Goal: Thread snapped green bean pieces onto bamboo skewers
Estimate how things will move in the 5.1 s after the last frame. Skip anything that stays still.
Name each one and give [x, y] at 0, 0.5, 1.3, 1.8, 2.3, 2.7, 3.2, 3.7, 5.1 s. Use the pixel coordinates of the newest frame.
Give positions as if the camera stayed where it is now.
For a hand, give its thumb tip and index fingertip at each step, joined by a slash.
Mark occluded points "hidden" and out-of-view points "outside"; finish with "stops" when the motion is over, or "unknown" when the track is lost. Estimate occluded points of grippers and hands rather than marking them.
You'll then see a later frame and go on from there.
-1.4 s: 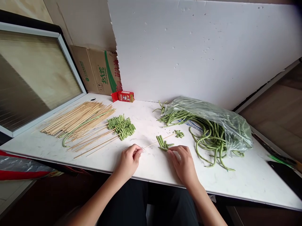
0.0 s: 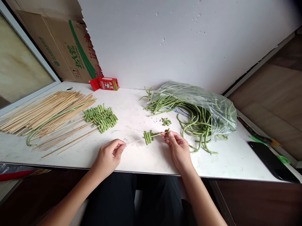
green bean piece: [168, 132] [167, 132] [167, 132] [165, 133] [165, 132] [166, 133] [158, 136] [150, 139] [148, 131]
right hand: [170, 132]/[165, 132] [169, 132]/[164, 133] [168, 133]/[165, 133] [166, 134]/[163, 135] [167, 134]/[164, 134] [166, 135]/[164, 136] [159, 138]/[158, 140] [151, 141]/[151, 143] [148, 145]/[146, 141]

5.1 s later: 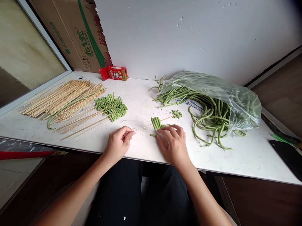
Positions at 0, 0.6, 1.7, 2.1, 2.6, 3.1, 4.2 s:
bamboo skewer with bean pieces: [151, 124] [151, 124] [154, 130] stops
green bean piece: [159, 122] [158, 122] [161, 127] stops
green bean piece: [154, 135] [176, 124] [179, 122] [179, 122] [179, 122] [180, 123] [179, 125]
right hand: [159, 136]/[156, 132] [178, 126]/[177, 123] [181, 126]/[179, 123] [180, 126]/[179, 123] [180, 125]/[179, 122] [179, 126]/[179, 125] [179, 128]/[178, 126]

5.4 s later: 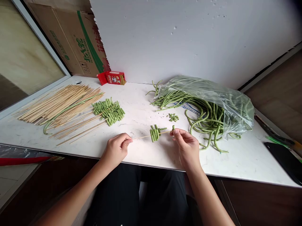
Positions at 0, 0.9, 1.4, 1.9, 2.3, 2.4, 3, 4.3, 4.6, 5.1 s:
bamboo skewer with bean pieces: [151, 136] [148, 130] [147, 128] [148, 129] [149, 130] [149, 130] [150, 131] [150, 133] stops
green bean piece: [157, 132] [155, 127] [154, 125] [155, 127] [155, 128] [156, 128] [156, 129] [157, 132] stops
green bean piece: [173, 129] [158, 127] [156, 124] [157, 126] [158, 127] [158, 127] [159, 128] [160, 131] stops
green bean piece: hidden [159, 134] [157, 133] [162, 133] [168, 132] [168, 132] [178, 127] [176, 126] [176, 126] [175, 128]
right hand: [173, 131]/[171, 132] [166, 133]/[163, 131] [159, 138]/[157, 137] [165, 136]/[164, 132] [174, 135]/[166, 131] [174, 135]/[165, 132] [178, 129]/[175, 126] [175, 130]/[175, 126] stops

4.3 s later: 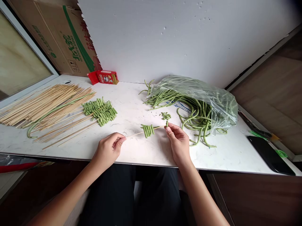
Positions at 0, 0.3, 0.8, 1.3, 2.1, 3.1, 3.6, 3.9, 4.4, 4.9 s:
right hand: [166, 127]/[167, 124] [166, 128]/[168, 124] [165, 129]/[166, 125] [164, 130]/[165, 127] [168, 127]/[166, 129] [166, 128]/[164, 130] stops

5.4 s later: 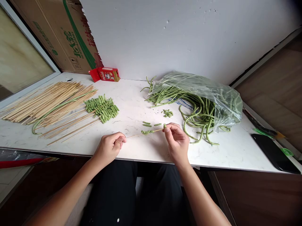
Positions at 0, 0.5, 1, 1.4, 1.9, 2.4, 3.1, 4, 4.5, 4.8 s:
bamboo skewer with bean pieces: [143, 134] [144, 134] [144, 135] [144, 132] [140, 125] [141, 126] [144, 130] stops
green bean piece: [164, 127] [160, 128] [155, 131] [155, 128] [151, 121] [152, 122] [155, 127] stops
green bean piece: [158, 124] [158, 124] [158, 124] [158, 124] [158, 124] [163, 119] [168, 122] stops
left hand: [123, 137]/[124, 143] [123, 137]/[125, 141] [123, 138]/[126, 141] [123, 136]/[125, 140] [122, 133]/[123, 137] [122, 133]/[123, 138] stops
right hand: [165, 128]/[163, 129] [162, 129]/[160, 130] [156, 131]/[156, 135] [165, 129]/[160, 129] [163, 128]/[160, 119] [164, 122]/[164, 120] [171, 123]/[165, 124] stops

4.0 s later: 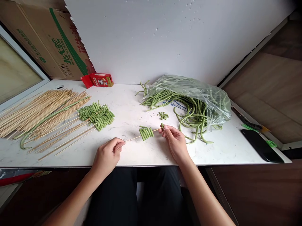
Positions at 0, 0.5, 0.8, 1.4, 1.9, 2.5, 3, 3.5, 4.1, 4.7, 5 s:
bamboo skewer with bean pieces: [141, 136] [141, 135] [141, 136] [141, 136] [141, 136] [140, 137] [140, 138] [141, 138] [137, 128] [138, 130] [142, 135]
green bean piece: [162, 126] [162, 126] [162, 127] [161, 127] [161, 128] [161, 128] [160, 129] [152, 134] [148, 122] [149, 125] [154, 130]
green bean piece: [143, 130] [143, 130] [143, 130] [143, 130] [143, 130] [143, 130] [143, 130] [143, 130] [152, 129] [160, 127] [165, 126]
right hand: [165, 126]/[160, 129] [165, 126]/[160, 129] [165, 127]/[160, 127] [163, 128]/[159, 130] [164, 128]/[160, 128] [163, 128]/[161, 131] [161, 129]/[159, 132] [154, 133]/[153, 136] [148, 132]/[147, 126] [160, 128]/[159, 127] [166, 128]/[165, 125]

